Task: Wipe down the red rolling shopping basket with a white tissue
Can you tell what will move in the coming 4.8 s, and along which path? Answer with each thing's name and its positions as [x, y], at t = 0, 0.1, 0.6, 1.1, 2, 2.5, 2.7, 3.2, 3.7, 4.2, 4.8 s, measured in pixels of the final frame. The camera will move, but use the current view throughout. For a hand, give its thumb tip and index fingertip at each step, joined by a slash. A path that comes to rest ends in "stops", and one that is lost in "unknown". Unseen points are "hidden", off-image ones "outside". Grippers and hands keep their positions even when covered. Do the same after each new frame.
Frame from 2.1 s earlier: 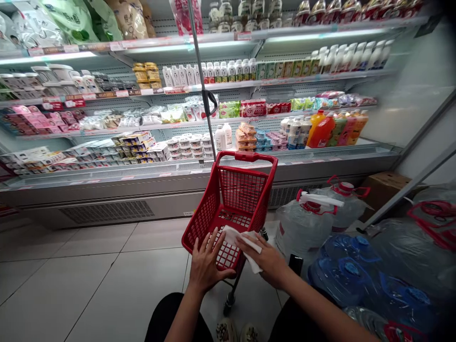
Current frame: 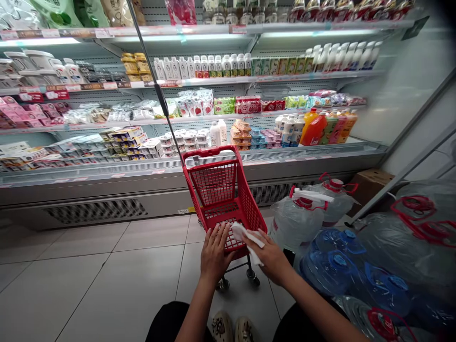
red rolling shopping basket: [222, 201] [222, 202] [229, 201] [231, 200] [226, 201] [227, 205] [228, 206] [228, 209] [231, 209] stops
white tissue: [246, 238] [256, 226] [258, 244] [264, 237] [266, 233] [285, 225] [272, 220] [284, 221] [218, 213] [209, 218] [253, 229]
left hand: [231, 248]/[230, 225] [231, 249]/[231, 226] [240, 252]/[240, 228] [239, 250]/[239, 223] [234, 229]/[236, 212] [227, 227]/[228, 210] [234, 232]/[232, 212] [215, 228]/[216, 211] [208, 230]/[211, 208] [204, 230]/[203, 211] [208, 237]/[213, 214]
right hand: [261, 252]/[243, 234] [270, 241]/[254, 222] [274, 257]/[252, 246] [269, 264]/[256, 239] [275, 263]/[262, 234] [291, 250]/[284, 224] [269, 246]/[265, 220] [287, 243]/[280, 221] [218, 241]/[212, 215] [212, 237]/[208, 213] [265, 256]/[251, 231]

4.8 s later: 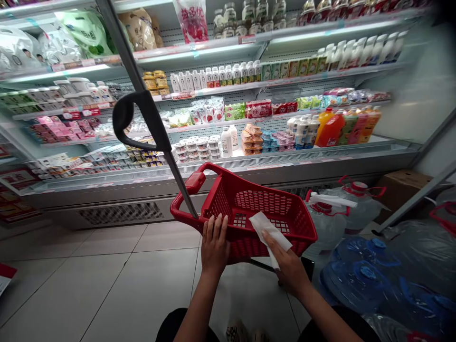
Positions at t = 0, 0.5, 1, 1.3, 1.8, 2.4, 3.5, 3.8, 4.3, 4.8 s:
red rolling shopping basket: [246, 214] [246, 212] [244, 213] [243, 213] [242, 212] [238, 207] [229, 209] [228, 209] [231, 215] [231, 218]
white tissue: [268, 233] [234, 222] [291, 231] [268, 228] [280, 230] [273, 229] [276, 241] [260, 238] [278, 267] [288, 244]
left hand: [223, 240]/[228, 217] [224, 235]/[221, 214] [225, 238]/[227, 218] [231, 237]/[229, 218] [226, 236]/[228, 215] [237, 239]/[243, 218] [241, 238]/[241, 220] [240, 238]/[238, 220] [246, 242]/[233, 223] [240, 244]/[230, 225]
right hand: [282, 261]/[266, 234] [237, 244]/[227, 221] [302, 261]/[287, 234] [274, 251]/[262, 226] [294, 253]/[277, 229] [285, 249]/[270, 225] [293, 269]/[272, 239] [271, 263]/[252, 238] [287, 280]/[265, 259] [303, 262]/[281, 242]

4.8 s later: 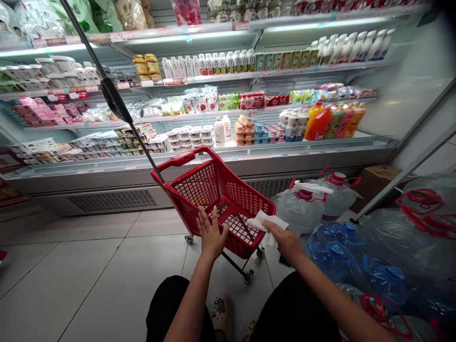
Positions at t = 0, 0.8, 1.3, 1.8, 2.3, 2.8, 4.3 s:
red rolling shopping basket: [216, 201] [215, 203] [209, 204] [208, 212] [204, 224] [216, 223] [226, 212]
white tissue: [266, 223] [267, 219] [241, 245] [256, 247] [234, 270] [237, 258] [226, 255]
left hand: [224, 224]/[215, 207] [218, 228]/[208, 209] [232, 253]/[228, 233] [231, 269]/[227, 246] [207, 273]/[204, 249] [210, 268]/[211, 246] [206, 258]/[199, 237]
right hand: [277, 238]/[260, 222] [280, 236]/[262, 220] [251, 257]/[233, 248] [262, 259]/[245, 250] [241, 283]/[222, 274] [249, 270]/[227, 263] [233, 262]/[219, 258]

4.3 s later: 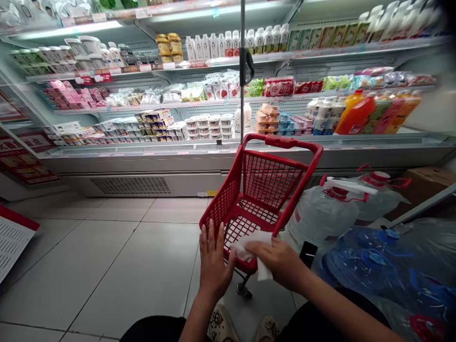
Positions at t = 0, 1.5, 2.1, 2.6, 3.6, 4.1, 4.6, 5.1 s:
red rolling shopping basket: [254, 200] [269, 199] [257, 181] [252, 182] [249, 185] [248, 185] stops
white tissue: [254, 246] [267, 215] [243, 194] [285, 174] [300, 170] [305, 166] [323, 161] [318, 165]
left hand: [230, 247]/[223, 224] [236, 238]/[237, 216] [231, 214]/[234, 195] [229, 215]/[236, 196] [245, 207]/[247, 188] [256, 211]/[262, 187] stops
right hand: [262, 254]/[246, 249] [286, 234]/[263, 221] [253, 211]/[235, 197] [289, 189]/[277, 175] [308, 189]/[291, 170] [312, 186]/[295, 167] [330, 182]/[314, 160] [330, 188]/[310, 166]

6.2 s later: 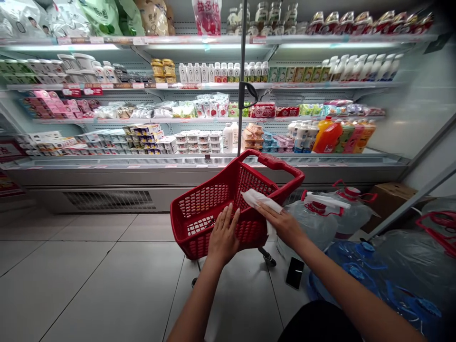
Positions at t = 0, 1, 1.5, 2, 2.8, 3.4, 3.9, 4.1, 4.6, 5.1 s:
red rolling shopping basket: [231, 206] [224, 199] [227, 199] [230, 199] [236, 200] [234, 201] [232, 200] [232, 200] [226, 200] [223, 203]
white tissue: [259, 201] [254, 196] [250, 208] [251, 208] [272, 192] [268, 193] [245, 206] [266, 192] [243, 198] [228, 211]
left hand: [232, 236]/[238, 210] [217, 248]/[222, 220] [225, 255]/[229, 222] [220, 252]/[226, 221] [220, 249]/[227, 222] [215, 247]/[223, 221] [214, 241]/[217, 221] [208, 239]/[214, 221] [210, 239]/[214, 220] [211, 245]/[208, 224]
right hand: [275, 219]/[254, 205] [258, 207]/[246, 198] [260, 220]/[241, 206] [268, 222]/[245, 206] [286, 209]/[267, 191] [281, 209]/[265, 192] [268, 219]/[250, 205] [283, 210]/[265, 192] [258, 217]/[241, 202] [247, 229]/[227, 214]

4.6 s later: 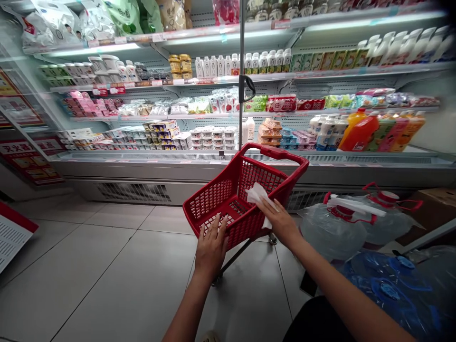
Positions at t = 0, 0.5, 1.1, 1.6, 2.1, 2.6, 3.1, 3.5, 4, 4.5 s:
red rolling shopping basket: [241, 198] [237, 200] [239, 201] [239, 201] [234, 202] [231, 202] [231, 201] [229, 201] [223, 203] [224, 201]
white tissue: [259, 197] [242, 209] [231, 221] [263, 196] [232, 228] [226, 236] [249, 206] [244, 231] [253, 234] [247, 234]
left hand: [223, 236]/[227, 217] [224, 242]/[222, 221] [222, 242]/[220, 220] [217, 245]/[218, 226] [220, 248]/[213, 228] [223, 250]/[214, 229] [224, 257]/[215, 221] [233, 256]/[224, 224] [219, 250]/[217, 224] [230, 249]/[226, 223]
right hand: [274, 217]/[256, 200] [262, 229]/[241, 212] [253, 242]/[228, 229] [271, 217]/[257, 198] [254, 246]/[230, 227] [254, 260]/[223, 246] [264, 227]/[243, 208] [267, 250]/[238, 232] [278, 264]/[248, 240] [269, 267]/[244, 238]

